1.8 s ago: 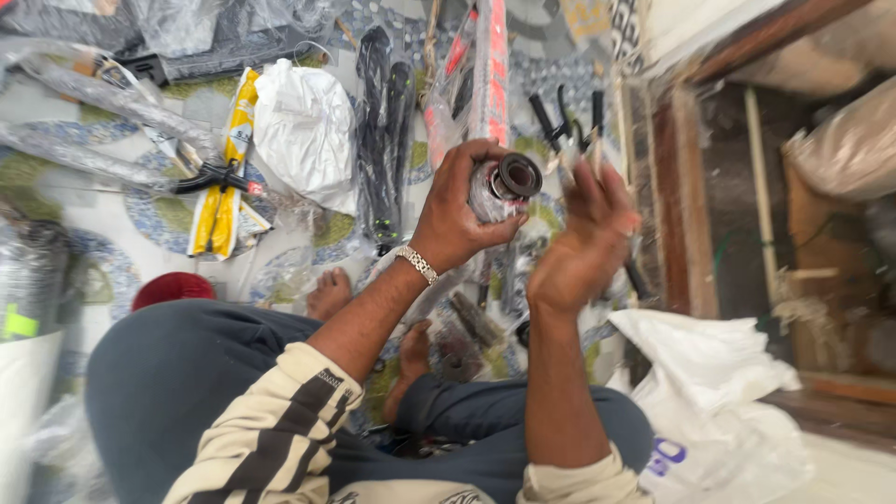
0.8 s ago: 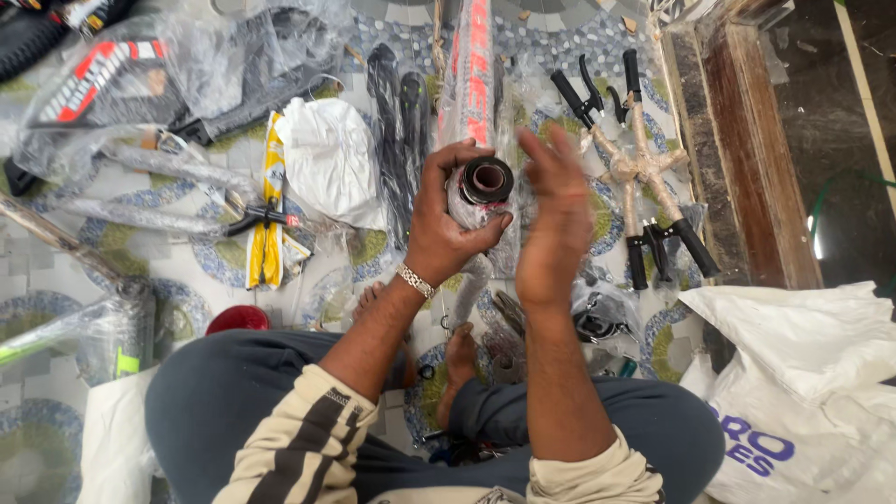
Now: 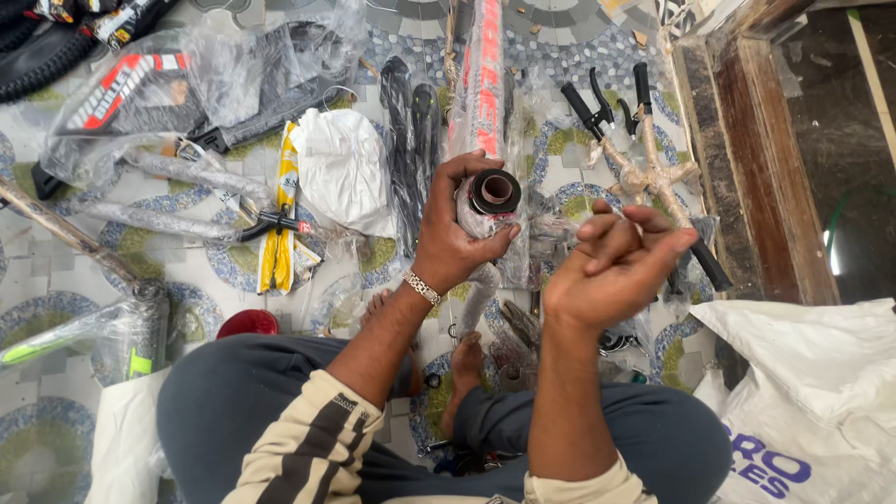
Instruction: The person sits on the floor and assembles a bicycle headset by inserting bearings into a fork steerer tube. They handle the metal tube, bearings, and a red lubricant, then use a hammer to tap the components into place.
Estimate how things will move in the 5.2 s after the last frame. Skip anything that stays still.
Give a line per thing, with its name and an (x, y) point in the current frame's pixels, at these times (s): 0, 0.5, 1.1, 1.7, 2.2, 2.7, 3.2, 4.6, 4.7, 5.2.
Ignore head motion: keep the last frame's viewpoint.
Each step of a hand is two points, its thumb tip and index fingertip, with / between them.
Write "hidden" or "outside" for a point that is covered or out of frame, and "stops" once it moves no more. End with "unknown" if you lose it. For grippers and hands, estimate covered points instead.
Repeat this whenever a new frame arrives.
plastic-wrapped bicycle frame with red lettering: (486, 98) (486, 98) (485, 102) (487, 98) (486, 94) (486, 79) (483, 87) (494, 92) stops
left hand: (516, 229)/(483, 165) (518, 230)/(485, 166) (516, 229)/(483, 166) (513, 228)/(483, 165) (518, 229)/(485, 165) (518, 240)/(470, 152) (485, 290)/(452, 233) (487, 286)/(438, 275) stops
right hand: (607, 206)/(575, 170) (590, 215)/(560, 173) (601, 209)/(576, 169) (611, 196)/(571, 173) (558, 197)/(551, 157) (480, 231)/(464, 182) (455, 184)/(474, 166) (472, 186)/(483, 174) (469, 180)/(483, 173) (464, 184)/(484, 178)

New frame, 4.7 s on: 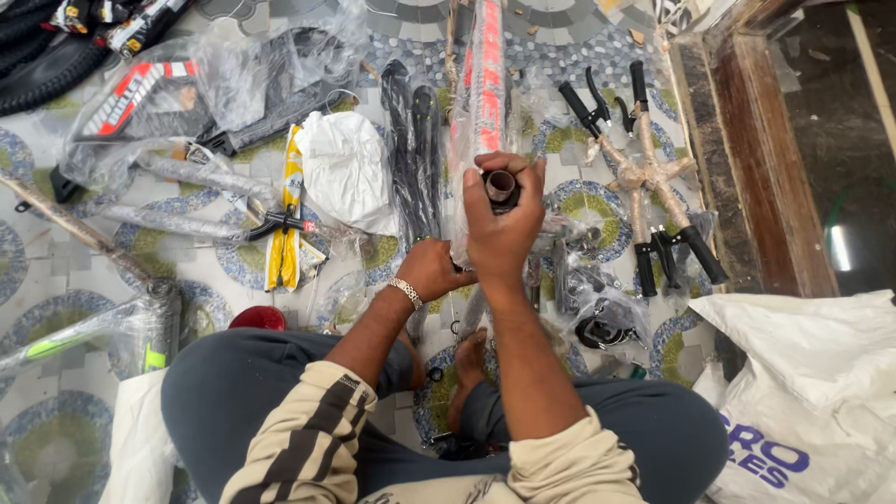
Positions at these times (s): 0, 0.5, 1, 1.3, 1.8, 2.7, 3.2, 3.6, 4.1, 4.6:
plastic-wrapped bicycle frame with red lettering: (489, 98) (489, 95) (495, 95) (485, 90) (488, 114) (473, 120) (463, 115) (450, 109) (461, 98) (485, 116)
wrapped bicycle fork with metal steerer tube: (473, 300) (476, 298) (483, 298) (480, 295) (475, 307) (433, 307) (408, 313) (393, 312) (403, 315) (420, 319)
wide black threaded headset race: (498, 190) (499, 191) (508, 192) (509, 177) (504, 191) (464, 213) (445, 210) (434, 203) (433, 203) (471, 220)
left hand: (484, 280)/(443, 267) (483, 282)/(443, 268) (491, 284)/(447, 272) (495, 280)/(445, 269) (490, 287)/(447, 275) (448, 303)/(437, 279) (425, 299)/(422, 267) (402, 289)/(404, 259) (416, 293)/(413, 268) (457, 294)/(453, 262)
right hand: (465, 179)/(479, 173) (461, 183)/(480, 177) (474, 184)/(480, 176) (480, 189)/(477, 162) (468, 181)/(496, 172) (433, 221)/(442, 210) (414, 228)/(423, 207) (396, 217)/(415, 203) (397, 215)/(413, 196) (425, 221)/(451, 203)

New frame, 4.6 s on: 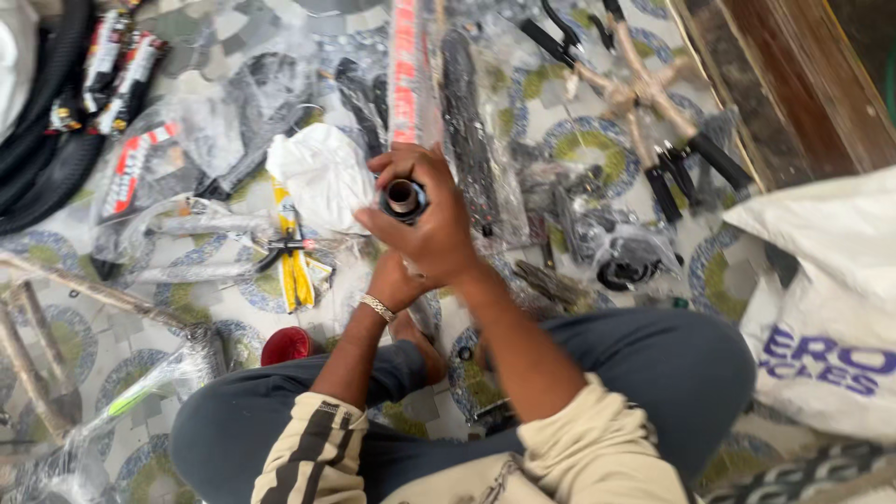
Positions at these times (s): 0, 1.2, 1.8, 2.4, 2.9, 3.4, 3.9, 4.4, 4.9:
wrapped bicycle fork with metal steerer tube: (420, 305) (473, 291) (472, 290) (446, 295) (444, 305) (448, 302) (443, 299) stops
wide black threaded headset race: (403, 199) (432, 190) (432, 190) (437, 183) (434, 186) (439, 186) (436, 189) (441, 187) (433, 190)
left hand: (449, 272)/(439, 241) (476, 281)/(440, 273) (480, 278)/(444, 264) (444, 232)/(402, 189) (424, 232)/(417, 211) (441, 227)/(421, 225) (450, 231)/(415, 202) (440, 229)/(387, 149) (438, 231)/(396, 171)
right hand: (358, 212)/(376, 187) (412, 218)/(408, 189) (400, 202)/(408, 182) (495, 176)/(429, 160) (450, 215)/(464, 181) (470, 211)/(470, 204) (415, 215)/(411, 195) (424, 222)/(412, 199) (407, 214)/(408, 189)

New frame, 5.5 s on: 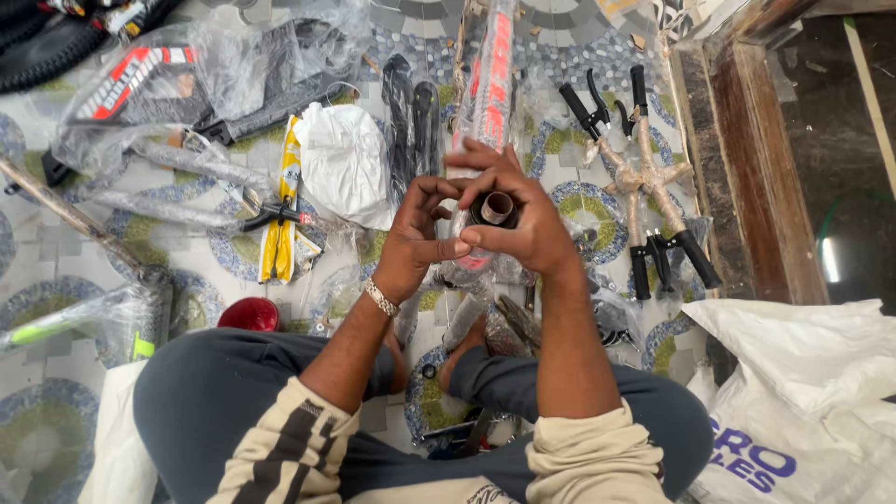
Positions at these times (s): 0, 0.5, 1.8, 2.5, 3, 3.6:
left hand: (470, 247)/(452, 194) (466, 244)/(441, 170) (467, 245)/(462, 180) (461, 244)/(464, 189) (456, 244)/(451, 182) (467, 244)/(431, 142)
right hand: (462, 239)/(467, 213) (463, 227)/(466, 211) (471, 203)/(482, 197) (447, 235)/(458, 154) (460, 193)/(503, 191) (448, 225)/(467, 161)

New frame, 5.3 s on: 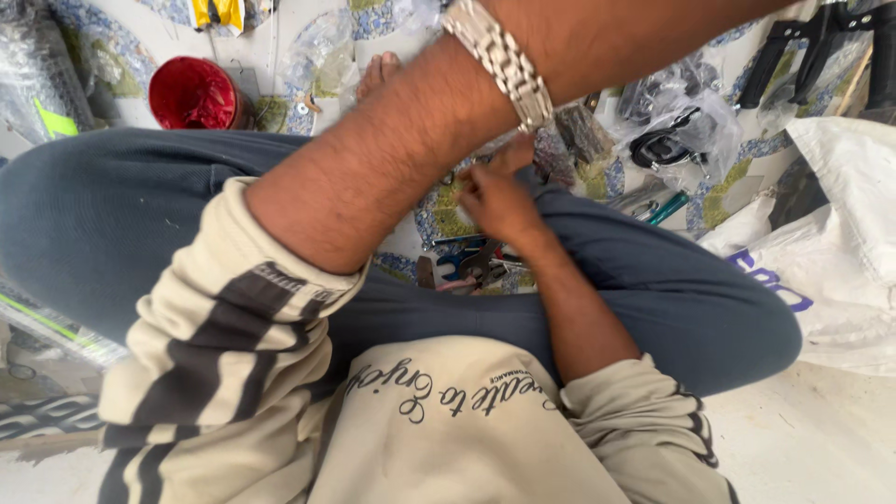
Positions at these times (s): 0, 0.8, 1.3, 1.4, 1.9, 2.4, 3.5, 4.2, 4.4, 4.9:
wrapped bicycle fork with metal steerer tube: hidden hidden hidden (570, 65) (535, 155) (536, 154) outside (533, 158) stops
wide black threaded headset race: hidden hidden hidden outside outside outside (626, 5) outside outside outside
small black headset locknut: (447, 178) (447, 178) (447, 178) (447, 178) (447, 178) (447, 178) hidden (803, 40) outside outside
left hand: (763, 49)/(804, 21) outside unknown
right hand: (458, 195)/(463, 176) (453, 158)/(463, 140) (500, 158)/(511, 149) (575, 124)/(586, 112) outside outside (422, 169)/(410, 149) (725, 116)/outside outside outside

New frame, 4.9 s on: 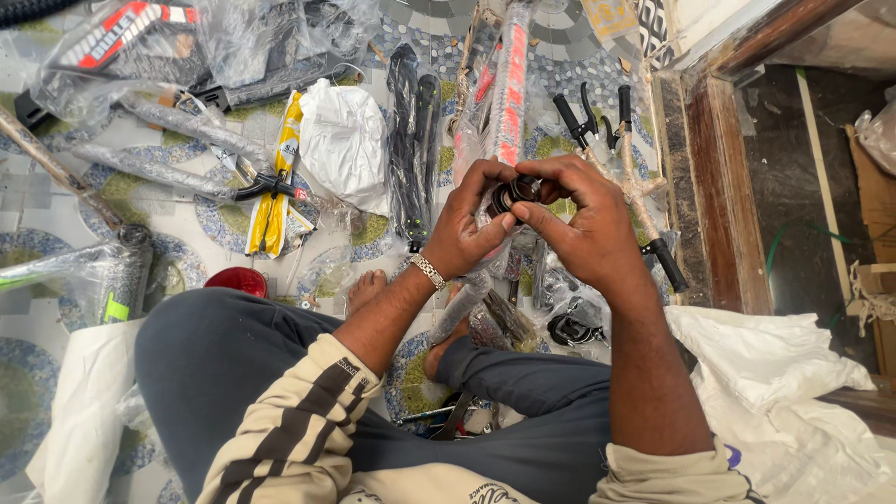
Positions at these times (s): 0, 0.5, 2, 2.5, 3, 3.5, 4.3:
left hand: (513, 219)/(508, 179) (512, 219)/(507, 178) (494, 215)/(495, 178) (493, 216)/(493, 177) (495, 214)/(497, 172) (493, 217)/(483, 163) (497, 217)/(484, 162)
right hand: (517, 212)/(524, 171) (514, 212)/(524, 173) (493, 206)/(513, 181) (494, 206)/(507, 174) (488, 203)/(513, 182) (515, 206)/(511, 173) (499, 207)/(504, 172)

